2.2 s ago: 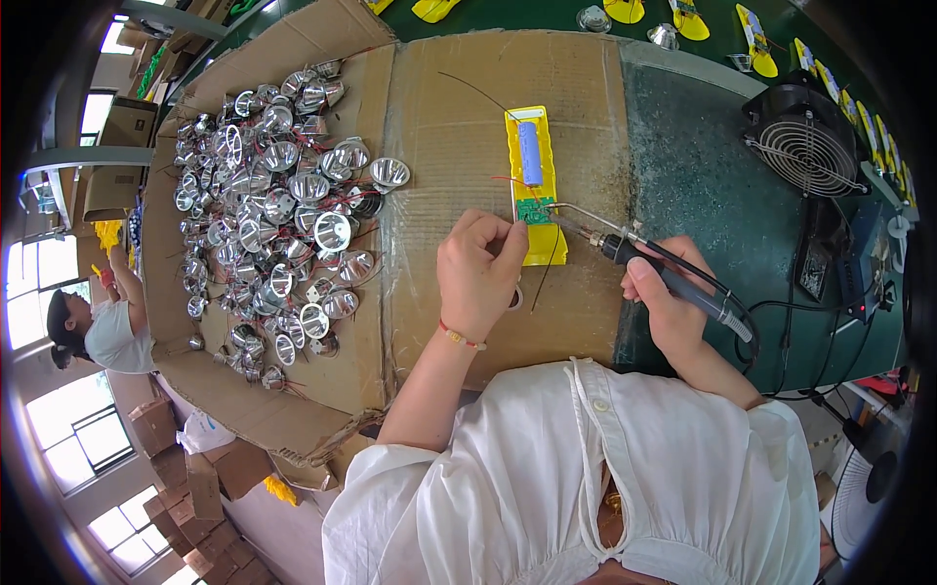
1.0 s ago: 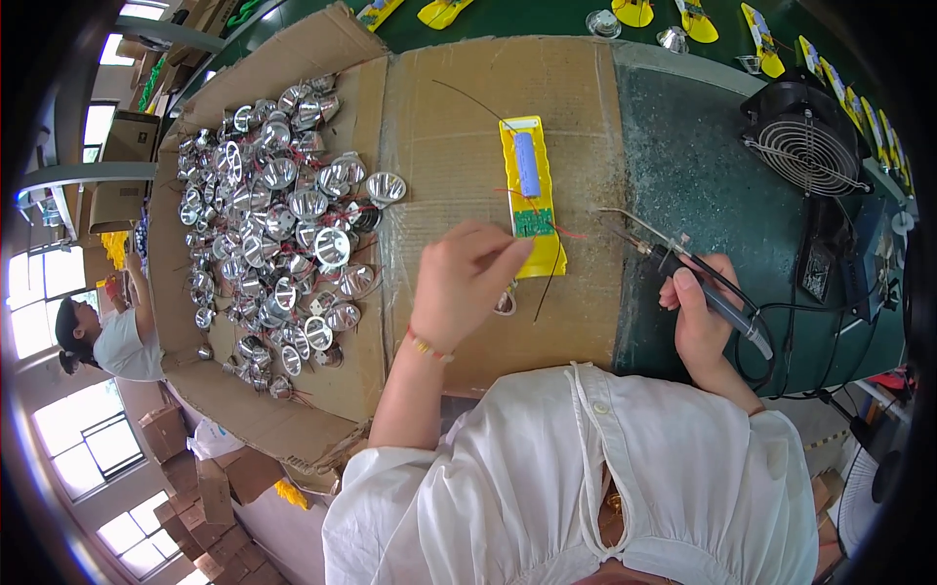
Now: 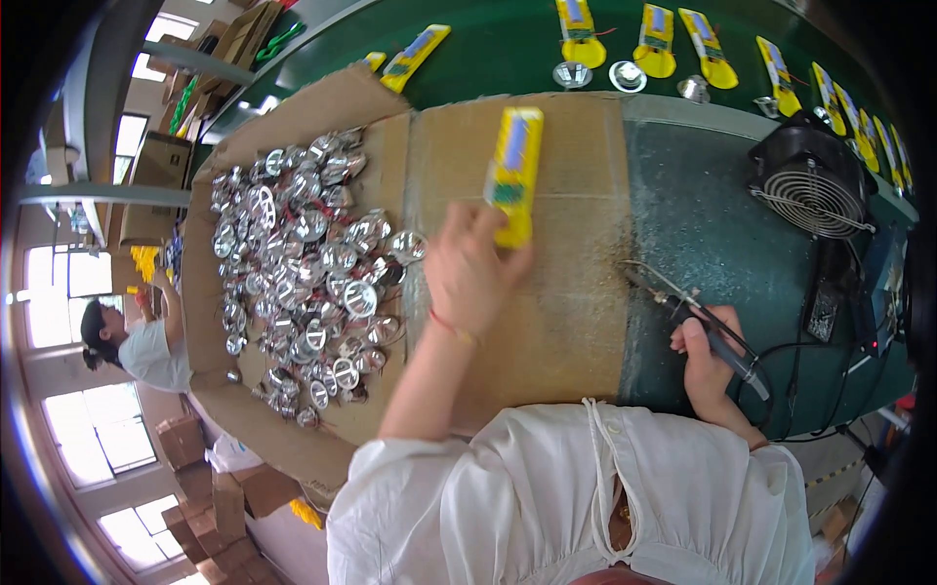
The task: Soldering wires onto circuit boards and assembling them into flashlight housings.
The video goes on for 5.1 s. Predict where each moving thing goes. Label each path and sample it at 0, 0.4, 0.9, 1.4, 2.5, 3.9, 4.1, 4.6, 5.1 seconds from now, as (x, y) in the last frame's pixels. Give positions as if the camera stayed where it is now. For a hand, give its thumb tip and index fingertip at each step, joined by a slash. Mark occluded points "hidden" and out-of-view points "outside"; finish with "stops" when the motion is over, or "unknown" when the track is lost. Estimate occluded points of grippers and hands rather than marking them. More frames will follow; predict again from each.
soldering iron with solder feeder: (707, 331) (708, 339) (708, 336) (706, 336) (663, 346) (663, 342) (666, 341) (655, 338) (651, 333)
yellow flashlight housing with battery: (514, 173) (535, 258) stops
silver reflector with wires: (407, 247) (407, 251) (483, 309) (489, 302) hidden hidden hidden hidden hidden
left hand: (523, 239)/(499, 221) (417, 246)/(387, 240) (457, 307)/(443, 322) (482, 252)/(473, 259) (525, 299)/(519, 295) (526, 294)/(521, 292) (528, 294)/(521, 295) (522, 289)/(517, 293) (520, 287)/(514, 293)
right hand: (686, 319)/(692, 312) (681, 322)/(688, 315) (691, 317)/(694, 311) (689, 318)/(692, 313) (625, 330)/(638, 323) (630, 326)/(640, 319) (633, 325)/(643, 318) (624, 323)/(634, 316) (614, 321)/(624, 314)

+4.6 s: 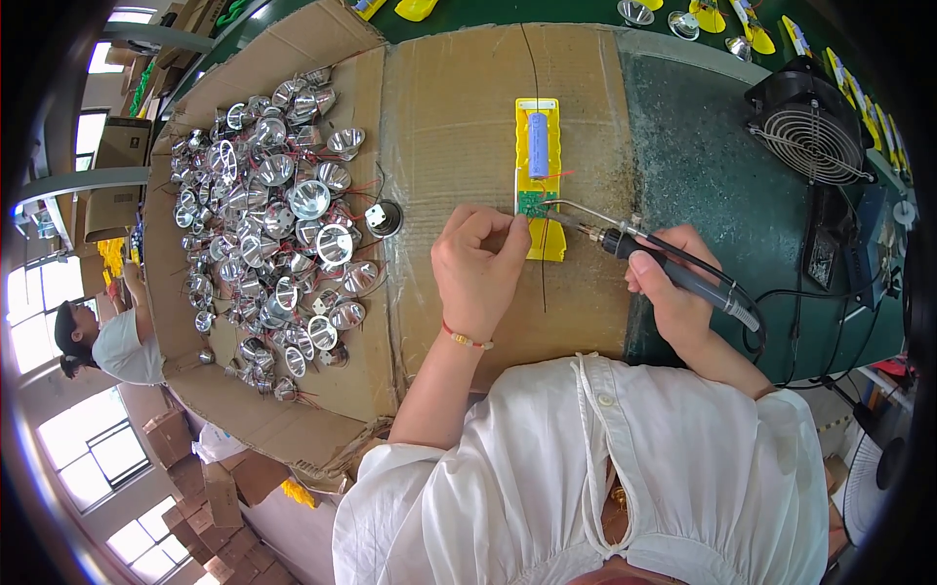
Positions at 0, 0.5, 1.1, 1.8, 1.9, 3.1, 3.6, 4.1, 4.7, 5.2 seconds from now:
soldering iron with solder feeder: (669, 268) (664, 263) (730, 275) (725, 290) (729, 295) (700, 300) (706, 305) (733, 292) (728, 277) (721, 279)
yellow flashlight housing with battery: outside outside outside outside (656, 14) (586, 184) (586, 184) (591, 185) (602, 165) (691, 8)
yellow flashlight housing with battery: (539, 178) (539, 178) (533, 157) outside stops
yellow flashlight housing with battery: (417, 7) (417, 7) (417, 7) (417, 7) (417, 7) (417, 7) (417, 7) (417, 7) (417, 7) outside
silver reflector with wires: (635, 13) (635, 13) (635, 13) (624, 32) (583, 74) hidden hidden hidden (595, 281) (656, 11)
silver reflector with wires: hidden hidden (525, 273) (529, 3) stops
left hand: (520, 219)/(514, 224) (516, 218)/(510, 225) (507, 204)/(502, 218) outside/(596, 6) (583, 38)/(566, 48) (570, 233)/(563, 231) (569, 233)/(560, 234) (569, 233)/(561, 235) (567, 220)/(561, 230) outside
right hand: (636, 252)/(644, 246) (625, 250)/(634, 244) (712, 261)/(720, 259) (693, 265)/(703, 262) (698, 268)/(707, 263) (667, 278)/(678, 270) (673, 286)/(684, 272) (713, 268)/(717, 262) (709, 259)/(712, 256) (695, 263)/(704, 259)

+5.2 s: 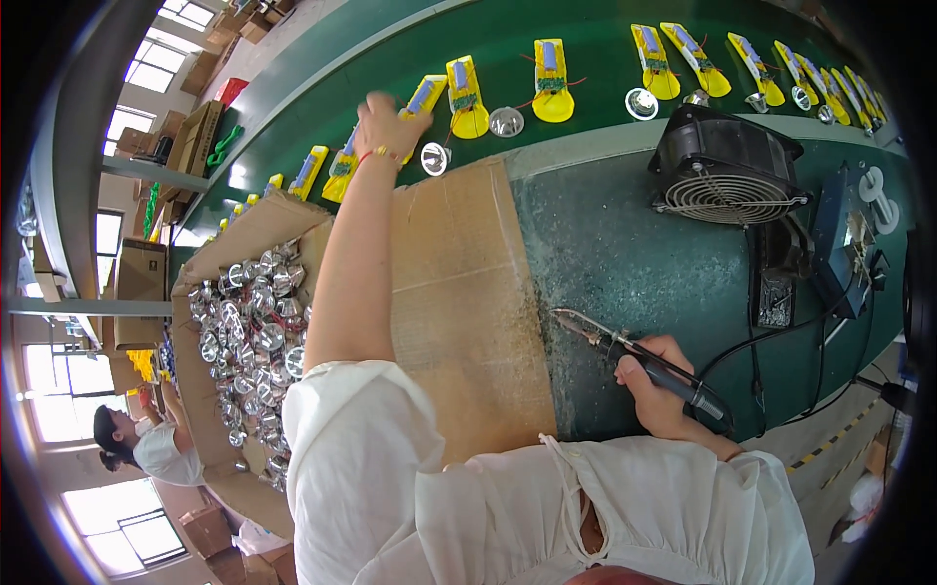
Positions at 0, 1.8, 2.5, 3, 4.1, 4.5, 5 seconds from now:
soldering iron with solder feeder: (651, 366) (595, 396) (605, 397) (600, 400) (643, 366) (642, 365) (643, 357)
yellow flashlight housing with battery: (419, 102) (477, 338) (477, 338) (477, 338) (458, 359) (435, 136) (435, 136)
yellow flashlight housing with battery: (343, 165) (343, 165) (343, 165) (343, 165) (343, 165) (393, 126) (422, 242)
silver reflector with wires: hidden hidden hidden hidden (461, 453) (413, 201) (413, 201)
left hand: (424, 113)/(393, 103) (473, 376)/(469, 381) (471, 373)/(467, 377) (484, 377)/(479, 375) (467, 388)/(466, 388) (397, 138)/(374, 133) (446, 293)/(425, 284)
right hand: (621, 358)/(632, 351) (561, 391)/(572, 379) (574, 388)/(583, 375) (563, 395)/(576, 385) (616, 357)/(622, 347) (609, 358)/(618, 351) (616, 347)/(623, 340)

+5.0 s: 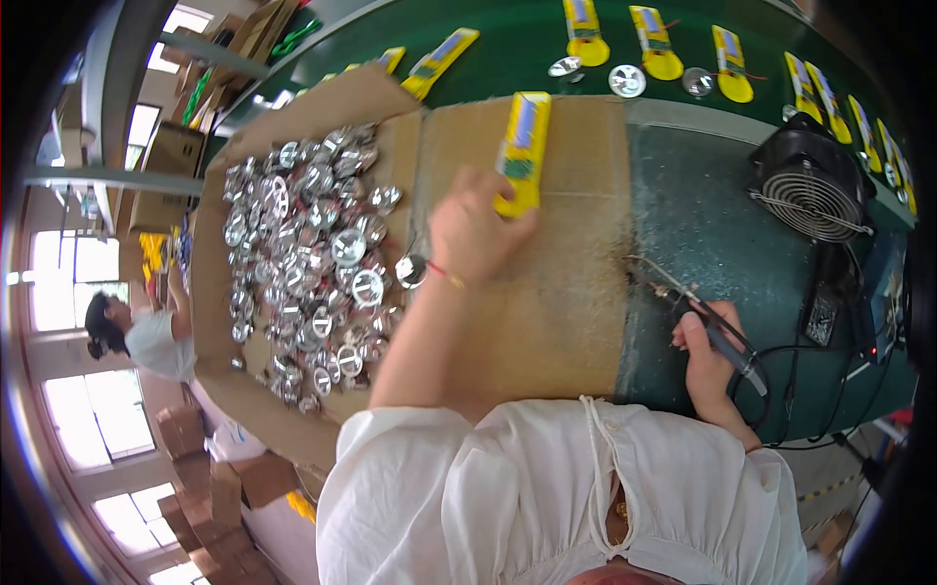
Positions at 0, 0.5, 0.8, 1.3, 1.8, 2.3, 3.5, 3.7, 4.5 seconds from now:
soldering iron with solder feeder: (709, 331) (709, 332) (714, 343) (710, 346) (675, 352) (672, 344) (686, 345) (687, 345) (668, 334)
yellow flashlight housing with battery: (521, 154) (562, 246) stops
silver reflector with wires: (411, 271) hidden hidden hidden hidden hidden (514, 321) (519, 329) hidden
silver reflector with wires: (348, 246) (338, 250) (424, 248) (435, 212) stops
left hand: (532, 212)/(510, 198) (413, 237)/(400, 237) (472, 271)/(463, 266) (481, 272)/(470, 270) (546, 300)/(541, 300) (557, 297)/(550, 301) (536, 296)/(527, 287) (530, 301)/(524, 293) (551, 288)/(546, 293)
right hand: (688, 313)/(693, 309) (690, 313)/(694, 309) (692, 323)/(697, 315) (688, 331)/(693, 324) (644, 337)/(656, 326) (640, 329)/(651, 324) (656, 329)/(665, 320) (652, 328)/(662, 319) (634, 319)/(644, 314)

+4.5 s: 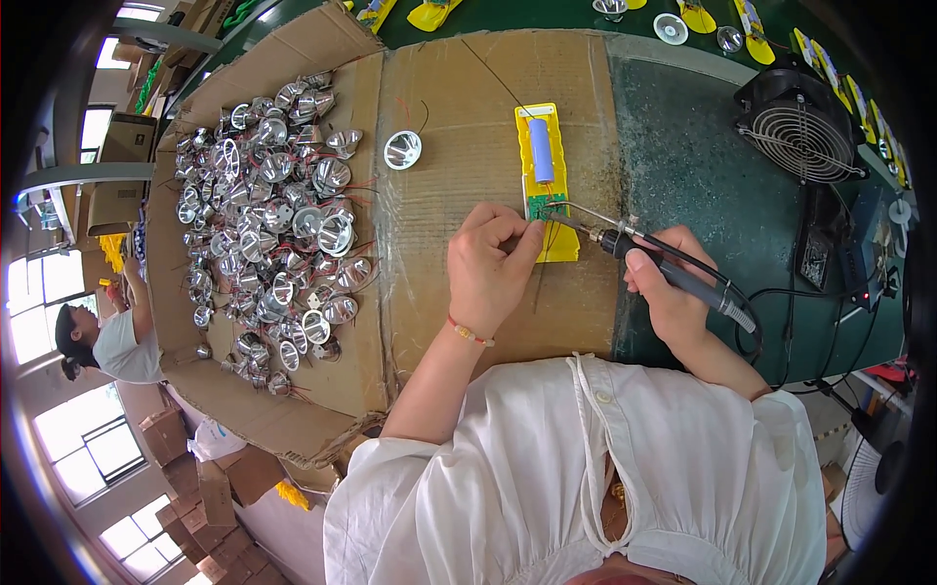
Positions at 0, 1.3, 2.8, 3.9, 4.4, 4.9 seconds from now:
soldering iron with solder feeder: (669, 268) (701, 262) hidden hidden hidden hidden
yellow flashlight housing with battery: (433, 12) outside (339, 155) stops
left hand: (537, 224)/(530, 230) (482, 13)/outside (195, 541)/(144, 545) (213, 493)/(177, 471) (200, 527)/(153, 504) (194, 489)/(199, 419)
right hand: (632, 252)/(641, 247) (677, 244)/(685, 240) (741, 193)/(736, 185) (748, 194)/(740, 188) (748, 188)/(735, 184) (841, 238)/(835, 237)

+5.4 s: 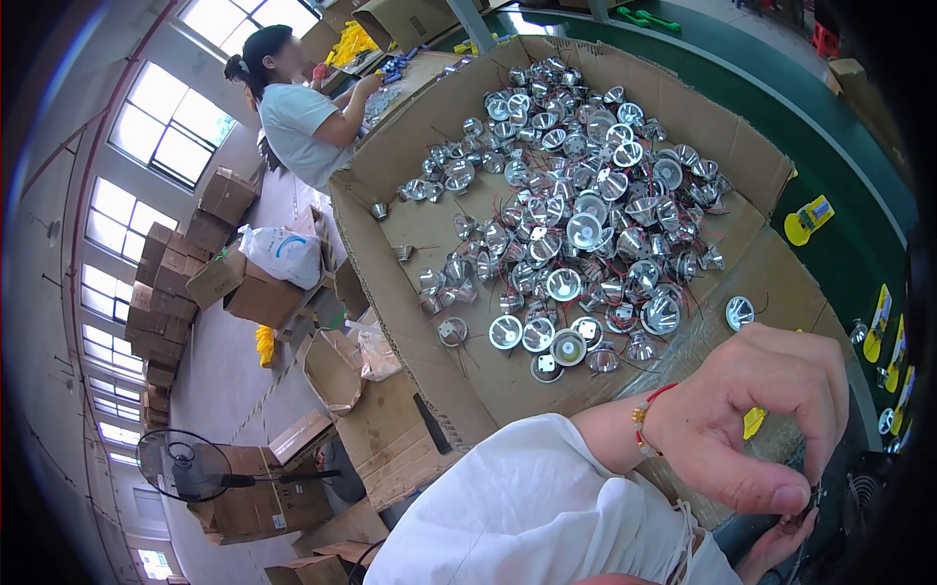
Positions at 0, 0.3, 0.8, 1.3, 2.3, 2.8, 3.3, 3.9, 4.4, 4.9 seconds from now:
left hand: (785, 502)/(798, 467) (822, 481)/(821, 454) (839, 451)/(837, 429) (839, 447)/(840, 421) (819, 490)/(825, 462) (810, 499)/(820, 471) (809, 489)/(824, 458) (806, 480)/(827, 448) (801, 473)/(824, 438) (807, 465)/(824, 428)
right hand: (813, 548)/(810, 538) (813, 523)/(812, 513) (805, 522)/(807, 513) (801, 519)/(799, 513) (804, 518)/(806, 507) (806, 516)/(804, 510) (804, 516)/(804, 506) stops

